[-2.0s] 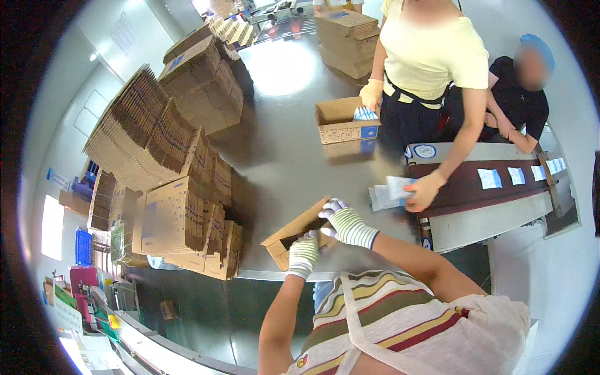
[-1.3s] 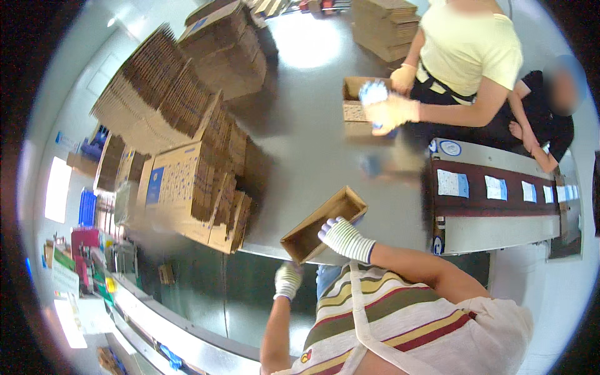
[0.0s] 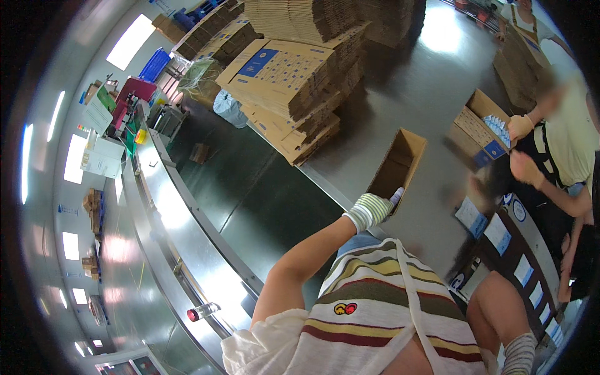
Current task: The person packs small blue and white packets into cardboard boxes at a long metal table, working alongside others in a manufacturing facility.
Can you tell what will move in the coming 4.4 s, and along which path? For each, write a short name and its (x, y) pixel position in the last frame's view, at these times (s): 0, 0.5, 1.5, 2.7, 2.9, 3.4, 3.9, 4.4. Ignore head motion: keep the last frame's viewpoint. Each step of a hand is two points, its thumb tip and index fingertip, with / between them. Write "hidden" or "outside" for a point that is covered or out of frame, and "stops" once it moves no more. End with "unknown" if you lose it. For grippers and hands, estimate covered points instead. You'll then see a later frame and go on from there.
brown cardboard box with blue label: (396, 173) (396, 175) (397, 173) (394, 178) (393, 175) (388, 184) stops
bunch of blue and white packets: hidden hidden hidden (478, 217) (478, 217) (478, 217) (478, 217) (461, 218)
left hand: (387, 209)/(401, 191) (386, 211)/(402, 190) (390, 209)/(401, 189) (386, 235)/(386, 231) (382, 228)/(379, 224) (380, 235)/(376, 227) (379, 235)/(375, 229) (383, 233)/(380, 227)
right hand: (423, 333)/(422, 304) (422, 337)/(419, 313) (423, 340)/(414, 322) (381, 228)/(384, 209) (379, 226)/(383, 207) (499, 238)/(501, 234) (509, 250)/(511, 241) (454, 233)/(463, 217)

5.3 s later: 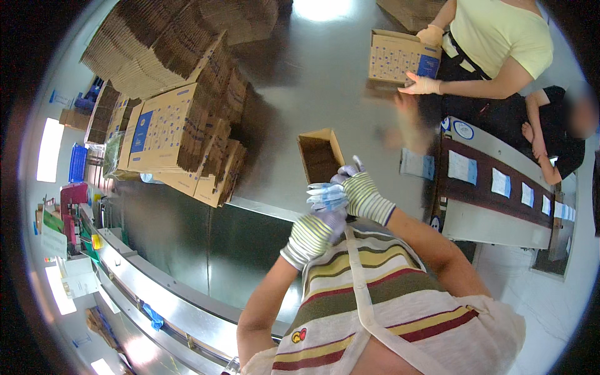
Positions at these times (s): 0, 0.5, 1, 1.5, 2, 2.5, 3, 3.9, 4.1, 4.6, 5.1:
brown cardboard box with blue label: (324, 172) (319, 172) (319, 174) (319, 176) (319, 176) (320, 174) (321, 178) (326, 177) (326, 179) (327, 183) (324, 190)
bunch of blue and white packets: (326, 197) (330, 210) hidden hidden hidden hidden hidden hidden hidden (337, 223) (337, 223)
bunch of blue and white packets: (417, 164) (417, 164) (417, 164) (417, 164) (418, 161) (383, 198) (319, 174) (326, 174) (327, 165) (329, 195) (328, 206)
left hand: (337, 222)/(341, 210) (333, 193)/(332, 187) (339, 211)/(334, 202) (336, 209)/(331, 200) (336, 210)/(332, 201) (340, 207)/(337, 200) (341, 205)/(337, 193) (344, 207)/(340, 199) (344, 209)/(340, 199) (329, 155)/(329, 149) (342, 179)/(337, 176)
right hand: (340, 205)/(334, 181) (345, 218)/(337, 183) (341, 222)/(339, 180) (466, 166)/(465, 155) (428, 161)/(425, 150) (384, 203)/(387, 188) (324, 181)/(324, 162) (342, 183)/(346, 176) (340, 159)/(340, 146) (339, 180)/(341, 161) (440, 154)/(443, 148)

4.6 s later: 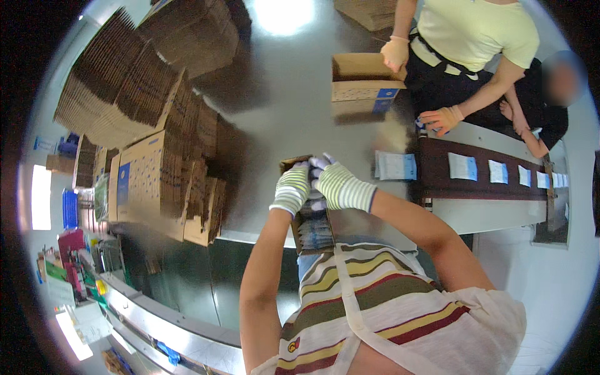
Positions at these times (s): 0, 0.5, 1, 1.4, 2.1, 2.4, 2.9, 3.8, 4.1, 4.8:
brown cardboard box with blue label: (308, 206) (309, 211) (305, 207) (312, 204) (313, 207) (315, 213) (307, 185) outside stops
brown cardboard box with blue label: (137, 180) (137, 180) (137, 180) (137, 180) (137, 180) (137, 180) (137, 180) (137, 180) (133, 197) (312, 220)
bunch of blue and white packets: (316, 243) (316, 243) (316, 243) (316, 243) (316, 243) (316, 243) (312, 216) hidden hidden hidden
bunch of blue and white packets: (312, 217) (315, 225) hidden hidden hidden (321, 222) (310, 192) hidden hidden hidden
bunch of blue and white packets: (395, 166) (404, 166) (371, 198) (353, 195) (305, 195) (309, 192) (304, 164) hidden hidden hidden
left hand: (307, 178)/(306, 172) (324, 197)/(319, 195) (321, 210)/(317, 201) (327, 210)/(323, 199) (328, 210)/(323, 197) (316, 239)/(309, 223) (299, 224)/(295, 215) (179, 148)/(164, 127) (167, 173)/(163, 160) (247, 235)/(236, 228)
right hand: (320, 202)/(318, 182) (418, 156)/(420, 149) (373, 203)/(372, 187) (358, 209)/(355, 189) (316, 202)/(318, 160) (337, 212)/(338, 191) (321, 231)/(316, 223) (326, 209)/(325, 190) (342, 211)/(341, 192) (361, 176)/(351, 175)

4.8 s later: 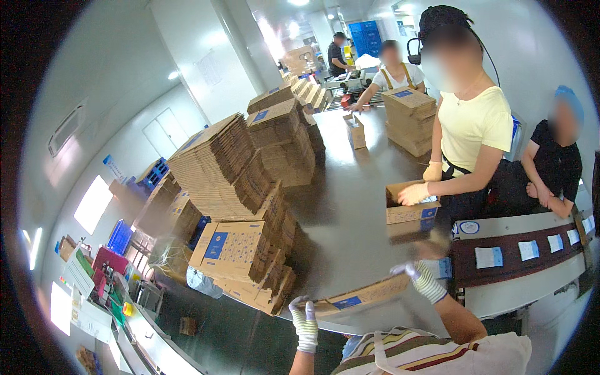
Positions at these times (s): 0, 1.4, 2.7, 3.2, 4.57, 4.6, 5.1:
brown cardboard box with blue label: (361, 297) (364, 299) (375, 304) (394, 303) (442, 292) stops
left hand: (311, 304)/(302, 300) (364, 296)/(358, 298) (366, 337)/(366, 324) (382, 340)/(383, 335) (444, 341)/(436, 340) (447, 343)/(438, 343) (443, 344)/(437, 336)
right hand: (398, 270)/(392, 272) (382, 297)/(386, 286) (369, 312)/(367, 308) (395, 310)/(395, 309) (446, 356)/(436, 330) (448, 356)/(438, 330) (458, 354)/(449, 329)

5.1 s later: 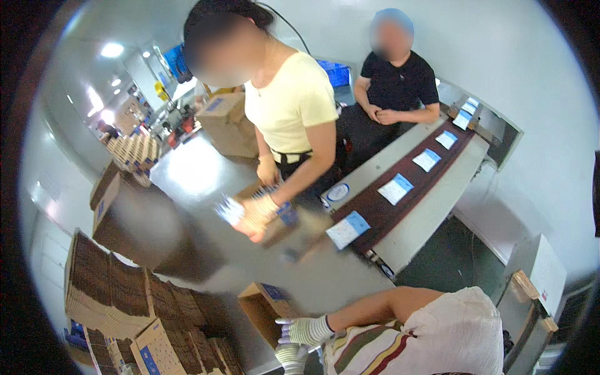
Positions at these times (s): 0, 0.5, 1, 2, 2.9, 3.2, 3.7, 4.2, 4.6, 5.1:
bunch of blue and white packets: (348, 230) (348, 230) (348, 230) (348, 230) (333, 292) (264, 322) (277, 330) (300, 333) (297, 339) hidden
left hand: (303, 343)/(294, 339) (300, 344)/(291, 344) (309, 344)/(297, 339) (305, 338)/(298, 342) (304, 336)/(295, 328) (306, 327)/(304, 322) (287, 326)/(281, 320) (300, 316)/(301, 314) (301, 317)/(300, 315) (306, 328)/(301, 327)
right hand: (302, 355)/(281, 342) (301, 352)/(281, 344) (303, 354)/(283, 341) (385, 199)/(376, 192) (341, 296)/(332, 282) (284, 324)/(271, 308) (306, 327)/(288, 314) (315, 334)/(291, 315) (305, 335)/(283, 316) (302, 321)/(291, 301)

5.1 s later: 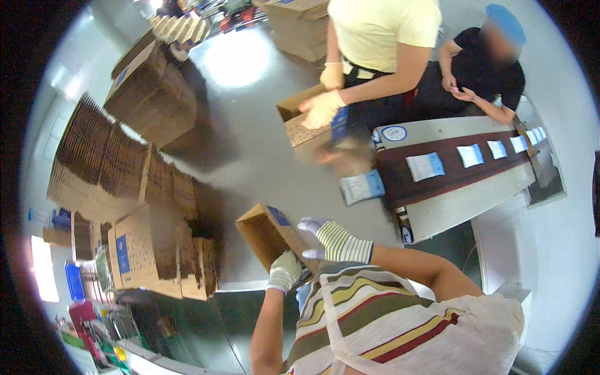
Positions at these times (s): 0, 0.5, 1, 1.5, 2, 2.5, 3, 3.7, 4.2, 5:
brown cardboard box with blue label: (276, 242) (279, 242) (278, 240) (282, 239) (292, 240) (288, 244) (288, 259) (293, 258) (292, 255) (287, 259)
bunch of blue and white packets: (362, 187) (365, 186) (343, 241) (274, 247) (294, 243) (300, 263) (305, 275) hidden hidden hidden
bunch of blue and white packets: hidden hidden (374, 183) (374, 183) (374, 183) (374, 183) (374, 183) (379, 191) (335, 238) (274, 253)
left hand: (301, 261)/(295, 257) (305, 263)/(299, 257) (306, 261)/(300, 253) (309, 259)/(304, 252) (283, 230)/(279, 225) (300, 238)/(295, 235) (305, 255)/(301, 250) (309, 262)/(301, 254) (316, 261)/(304, 249) (315, 256)/(306, 240)
right hand: (308, 254)/(303, 225) (374, 177)/(365, 162) (348, 245)/(344, 224) (284, 254)/(277, 233) (297, 247)/(289, 224) (340, 240)/(344, 224) (368, 211)/(368, 201) (374, 198)/(371, 184) (335, 236)/(327, 223) (285, 255)/(270, 229)

